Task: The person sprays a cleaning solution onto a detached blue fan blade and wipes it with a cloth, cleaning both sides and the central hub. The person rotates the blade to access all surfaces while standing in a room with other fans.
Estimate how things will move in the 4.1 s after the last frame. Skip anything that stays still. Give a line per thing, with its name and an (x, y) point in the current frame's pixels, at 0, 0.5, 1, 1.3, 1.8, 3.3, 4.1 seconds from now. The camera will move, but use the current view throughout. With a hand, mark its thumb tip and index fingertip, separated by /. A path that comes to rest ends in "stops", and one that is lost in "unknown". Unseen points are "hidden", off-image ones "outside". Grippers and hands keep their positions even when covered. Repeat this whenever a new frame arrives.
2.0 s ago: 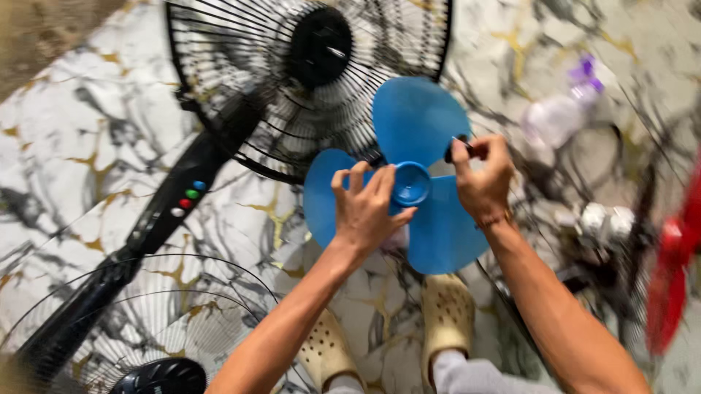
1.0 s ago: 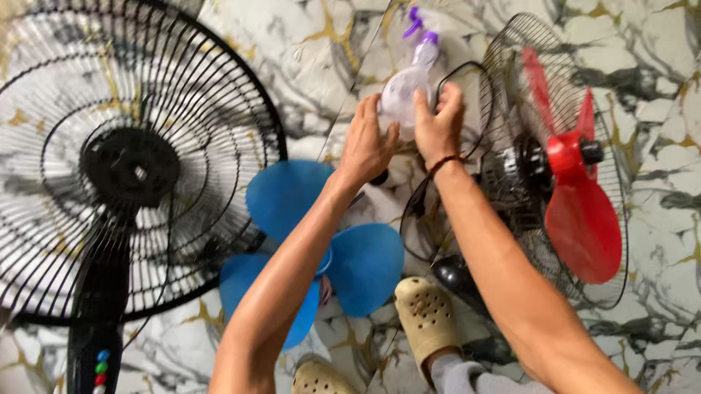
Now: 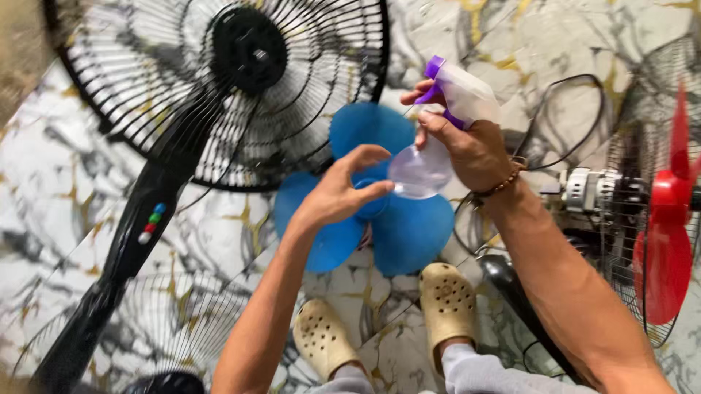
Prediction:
blue three-bladed fan propeller: (368, 195) (362, 204) (356, 245) (323, 299) (300, 285) (140, 201) (210, 211)
clear spray bottle with purple nozzle: (435, 144) (416, 202) (387, 264) (337, 311) (252, 286) (219, 306) (236, 284)
left hand: (389, 189)/(384, 157) (352, 184)/(313, 170) (328, 225)/(322, 229) (299, 295)/(284, 294) (262, 284)/(265, 273) (122, 252)/(126, 229) (177, 251)/(182, 233)
right hand: (425, 116)/(419, 89) (401, 153)/(398, 143) (355, 221)/(352, 204) (304, 258)/(290, 243) (236, 240)/(236, 229) (243, 295)/(237, 283) (254, 264)/(250, 256)

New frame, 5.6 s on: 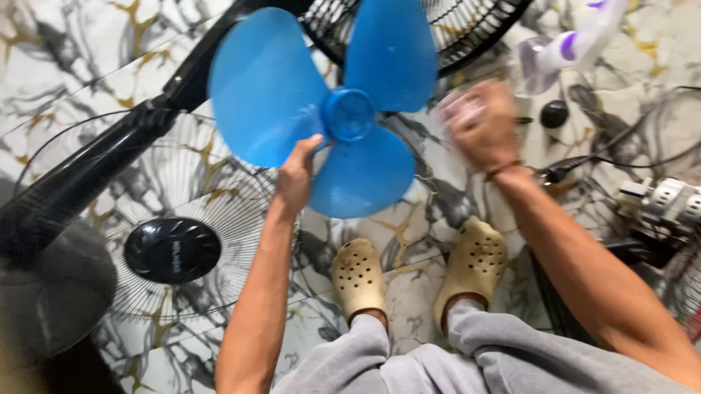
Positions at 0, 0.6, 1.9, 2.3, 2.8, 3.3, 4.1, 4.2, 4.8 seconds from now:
blue three-bladed fan propeller: (349, 115) (377, 116) (369, 81) (373, 72) (362, 71) (359, 71) (362, 66) (344, 59) (352, 69)
pink cloth: (460, 111) (372, 91) (410, 93) (398, 95) (393, 90) (373, 110) (365, 121) (358, 140) (383, 115)
left hand: (311, 142)/(324, 141) (354, 140)/(369, 146) (327, 131)/(336, 122) (329, 130)/(339, 126) (309, 120)/(321, 103) (303, 119)/(316, 100) (312, 123)/(324, 110) (292, 120)/(308, 103) (289, 124)/(309, 103)
right hand: (454, 100)/(458, 98) (393, 108)/(386, 84) (395, 146)/(396, 104) (395, 157)/(391, 106) (372, 147)/(375, 106) (360, 167)/(364, 123) (362, 173)/(358, 134) (363, 188)/(350, 154) (385, 152)/(379, 119)

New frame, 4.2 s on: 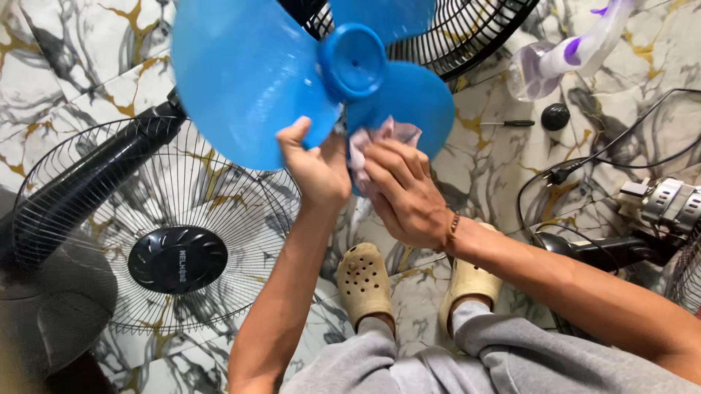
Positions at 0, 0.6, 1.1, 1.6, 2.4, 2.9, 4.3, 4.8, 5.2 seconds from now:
blue three-bladed fan propeller: (354, 61) (363, 71) (354, 77) (353, 53) (289, 53) (252, 44) (360, 75) (375, 80) (356, 78)
pink cloth: (381, 144) (402, 120) (415, 122) (393, 128) (423, 132) (464, 84) (408, 118) (405, 130) (418, 96)
left hand: (301, 123)/(317, 106) (299, 128)/(319, 106) (291, 129)/(315, 107) (281, 113)/(294, 77) (260, 142)/(273, 86) (226, 136)/(248, 80) (305, 135)/(318, 120) (322, 140)/(337, 125) (305, 132)/(320, 107)
right hand: (374, 192)/(362, 157) (396, 155)/(392, 122) (400, 158)/(392, 133) (378, 185)/(371, 144) (432, 95)/(419, 107) (481, 78)/(466, 70) (376, 179)/(383, 123) (379, 180)/(391, 128) (414, 125)/(427, 77)

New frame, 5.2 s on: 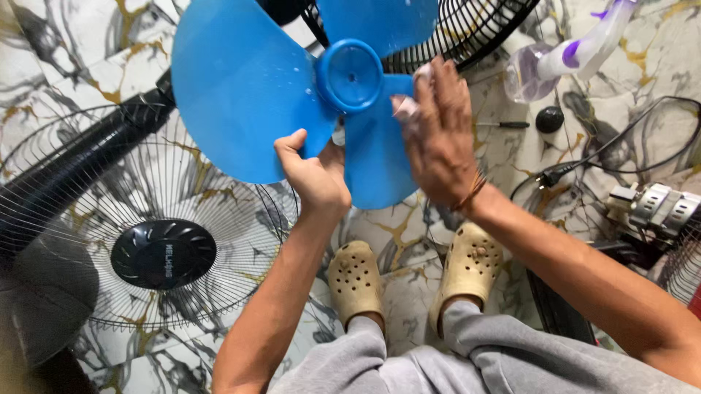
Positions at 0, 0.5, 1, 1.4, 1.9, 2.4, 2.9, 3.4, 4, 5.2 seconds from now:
blue three-bladed fan propeller: (352, 77) (368, 76) (380, 103) (385, 97) (392, 101) (393, 113) (383, 119) (382, 132) (388, 128) (381, 113)
pink cloth: (414, 96) (422, 104) (375, 80) (378, 111) (394, 110) (402, 99) (378, 134) (377, 148) (393, 105) (418, 132)
left hand: (298, 131)/(314, 106) (317, 137)/(332, 122) (368, 167)/(373, 163) (358, 160)/(356, 153) (330, 144)/(359, 136) (351, 168)/(363, 162) (372, 160)/(374, 163) (359, 162)/(365, 165) (373, 162)/(378, 153) (302, 147)/(342, 126)
right hand: (410, 125)/(424, 77) (399, 145)/(401, 117) (384, 97)/(373, 84) (372, 146)/(359, 131) (408, 111)/(401, 106) (411, 110)/(392, 87) (394, 155)/(384, 132) (398, 170)/(379, 147) (405, 140)/(390, 101) (420, 150)/(418, 145)

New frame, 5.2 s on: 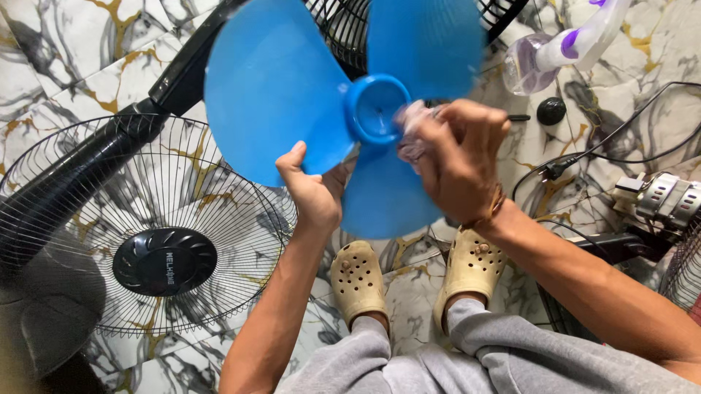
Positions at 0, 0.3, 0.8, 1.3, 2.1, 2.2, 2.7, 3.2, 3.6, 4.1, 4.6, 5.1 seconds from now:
blue three-bladed fan propeller: (379, 109) (376, 99) (405, 148) (384, 122) (339, 76) (330, 76) (336, 85) (345, 99) (320, 86) (326, 67) (350, 94) (346, 96)
pink cloth: (416, 128) (436, 116) (443, 74) (405, 78) (387, 97) (375, 96) (383, 107) (393, 89) (424, 113) (379, 143) (373, 145) (390, 112)
left hand: (300, 145)/(340, 124) (327, 164)/(343, 134) (331, 188)/(348, 164) (346, 135)/(361, 135) (311, 126)/(325, 106) (301, 125)/(318, 100) (307, 129)/(326, 107) (316, 140)/(338, 125) (284, 130)/(297, 100) (294, 130)/(314, 112) (322, 149)/(344, 140) (311, 151)/(324, 134)
right hand: (418, 146)/(417, 141) (433, 110)/(440, 105) (446, 75)/(454, 67) (409, 96)/(403, 73) (391, 126)/(382, 98) (383, 139)/(362, 111) (393, 150)/(374, 132) (398, 113)/(393, 81) (430, 112)/(424, 98) (366, 195)/(338, 168) (372, 178)/(357, 153) (386, 161)/(381, 128)

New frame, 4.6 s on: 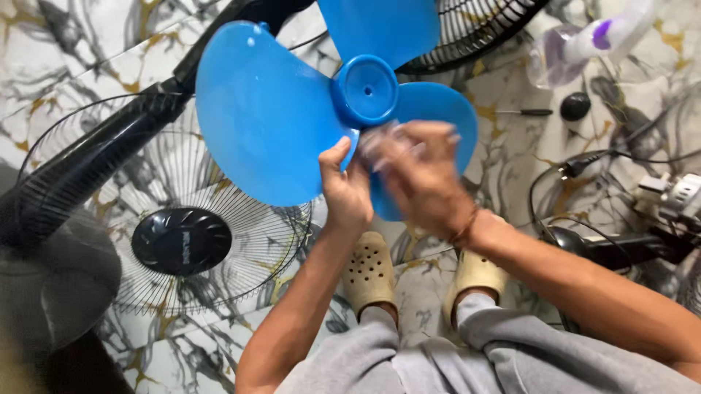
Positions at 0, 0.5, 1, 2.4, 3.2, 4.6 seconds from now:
blue three-bladed fan propeller: (367, 91) (362, 93) (342, 92) (337, 87) (381, 164) (322, 69)
pink cloth: (389, 142) (407, 110) (398, 87) (429, 71) (447, 75) (363, 152)
left hand: (337, 145)/(359, 137) (325, 146)/(339, 130) (302, 139)/(320, 109) (303, 153)/(318, 111) (279, 162)/(357, 153) (331, 123)/(321, 107)
right hand: (386, 176)/(373, 150) (400, 159)/(397, 125) (403, 128)/(407, 82) (426, 81)/(440, 57) (434, 96)/(439, 73) (364, 198)/(352, 146)

